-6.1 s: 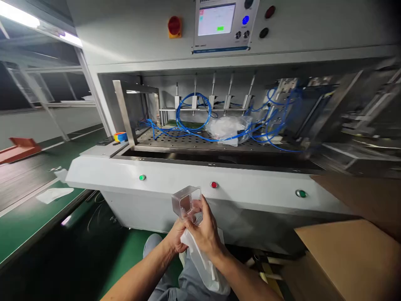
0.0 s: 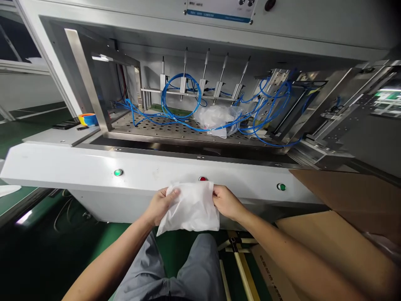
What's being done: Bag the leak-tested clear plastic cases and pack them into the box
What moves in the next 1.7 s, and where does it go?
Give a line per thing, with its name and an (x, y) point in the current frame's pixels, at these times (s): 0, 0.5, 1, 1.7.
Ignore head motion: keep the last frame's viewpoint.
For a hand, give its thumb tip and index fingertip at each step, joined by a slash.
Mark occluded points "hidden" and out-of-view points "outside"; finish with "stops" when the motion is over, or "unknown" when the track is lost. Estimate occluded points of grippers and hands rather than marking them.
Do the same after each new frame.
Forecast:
white translucent bag: (191, 207) (185, 191) (186, 190) (206, 232)
left hand: (177, 189)/(180, 197) (166, 179)/(171, 185) (161, 178)/(165, 180) (195, 231)/(196, 221)
right hand: (202, 194)/(201, 199) (218, 193)/(209, 195) (206, 196)/(207, 202) (209, 227)/(210, 228)

